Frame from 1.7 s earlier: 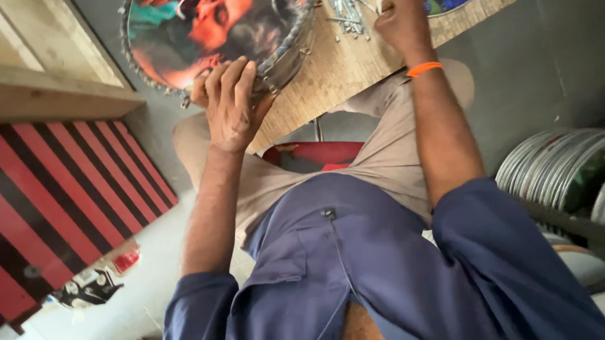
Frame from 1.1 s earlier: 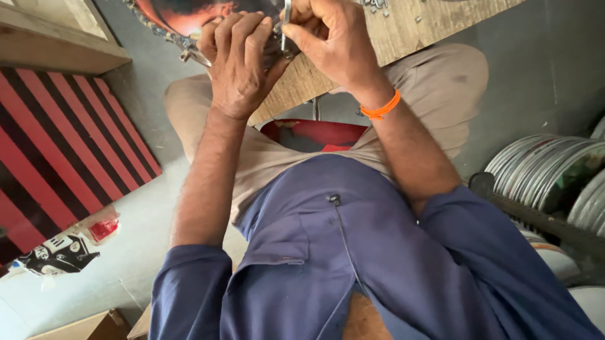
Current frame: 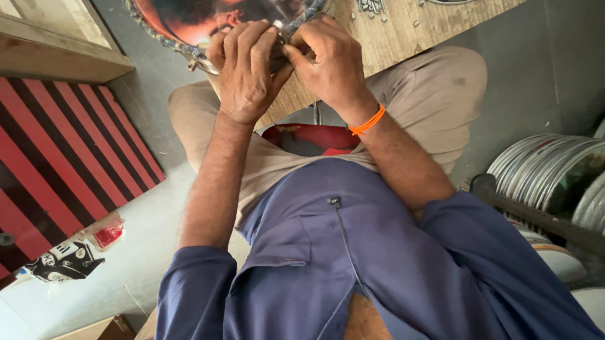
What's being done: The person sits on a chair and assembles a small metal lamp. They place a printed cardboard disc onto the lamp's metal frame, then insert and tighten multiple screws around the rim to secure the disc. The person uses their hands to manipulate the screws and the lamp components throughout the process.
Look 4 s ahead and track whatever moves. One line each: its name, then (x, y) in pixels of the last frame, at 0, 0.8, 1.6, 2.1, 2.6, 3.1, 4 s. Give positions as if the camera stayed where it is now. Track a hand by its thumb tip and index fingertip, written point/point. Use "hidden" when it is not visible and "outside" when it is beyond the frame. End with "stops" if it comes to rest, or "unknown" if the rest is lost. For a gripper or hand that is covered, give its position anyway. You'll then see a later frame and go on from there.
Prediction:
round metal drum frame with orange portrait disc: (225, 13) (226, 8) outside outside outside outside outside
silver hook bolt: (279, 31) hidden (292, 39) (300, 35) (302, 28) (301, 28) (292, 39)
small metal nut: hidden hidden hidden hidden (321, 43) (306, 46) (296, 53)
left hand: (287, 62)/(272, 29) (287, 55)/(285, 14) (286, 53)/(277, 12) (298, 47)/(286, 2) (302, 40)/outside (303, 39)/outside (300, 50)/(285, 4)
right hand: (285, 49)/(298, 46) (315, 53)/(313, 53) (329, 54)/(326, 49) (410, 26)/(415, 21) (325, 49)/(326, 35) (313, 51)/(314, 45) (297, 57)/(302, 50)

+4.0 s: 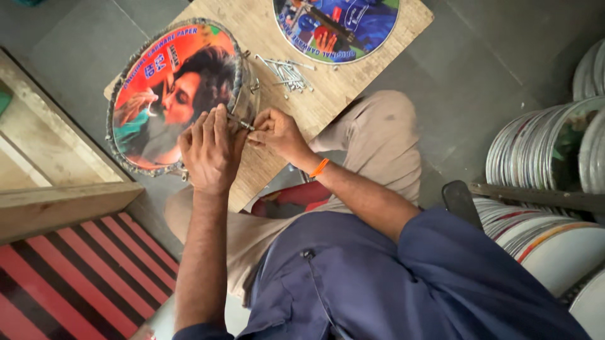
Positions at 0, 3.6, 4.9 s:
silver hook bolt: (240, 122) (243, 116) (241, 106)
small metal nut: (251, 128) hidden (252, 110)
left hand: (246, 129)/(219, 104) (222, 126)/(225, 97) (226, 114)/(224, 87)

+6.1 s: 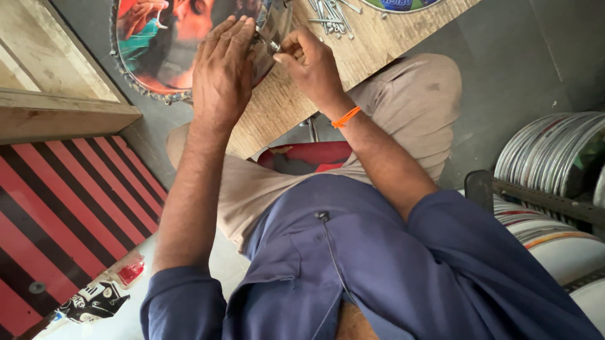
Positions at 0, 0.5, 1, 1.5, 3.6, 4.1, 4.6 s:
round metal drum frame with orange portrait disc: (194, 26) (190, 29) (190, 32) (189, 46) (211, 52) (232, 57) (239, 56)
left hand: (252, 53)/(249, 20) (253, 50)/(250, 20) (254, 51)/(252, 20) (255, 53)/(254, 23) (139, 73)/(123, 53) (149, 71)/(125, 53) (207, 91)/(170, 64)

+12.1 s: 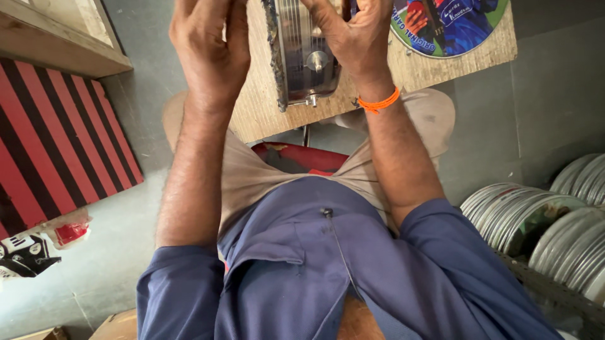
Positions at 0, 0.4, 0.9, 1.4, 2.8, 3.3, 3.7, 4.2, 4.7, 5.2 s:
round metal drum frame with orange portrait disc: (304, 45) (304, 43) (305, 44) (292, 33) (305, 39) (308, 39) (303, 40) outside outside (293, 1)
left hand: outside outside (278, 14)/outside (259, 10)/outside (273, 12)/outside (274, 19)/outside (273, 22)/outside (285, 23)/outside (291, 27)/outside (293, 34)/outside
right hand: outside outside outside/(319, 0) (412, 33)/(415, 28) unknown

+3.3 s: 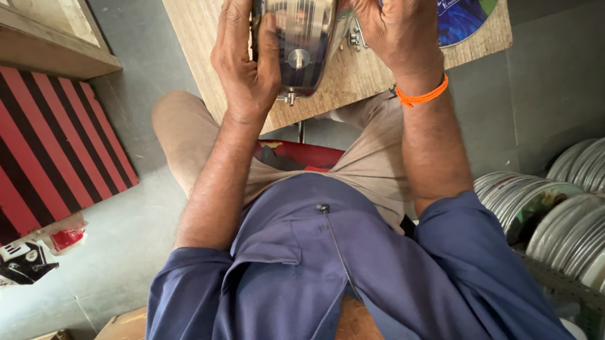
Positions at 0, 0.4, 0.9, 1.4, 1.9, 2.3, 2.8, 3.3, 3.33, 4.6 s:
round metal drum frame with orange portrait disc: (299, 40) (294, 40) outside outside (282, 1) outside outside (278, 10) (277, 11) (282, 14)
left hand: (264, 20)/outside (263, 23)/outside (275, 24)/outside (281, 28)/outside (283, 35)/outside (283, 34)/outside (276, 30)/outside (262, 33)/outside (261, 32)/outside (256, 29)/outside

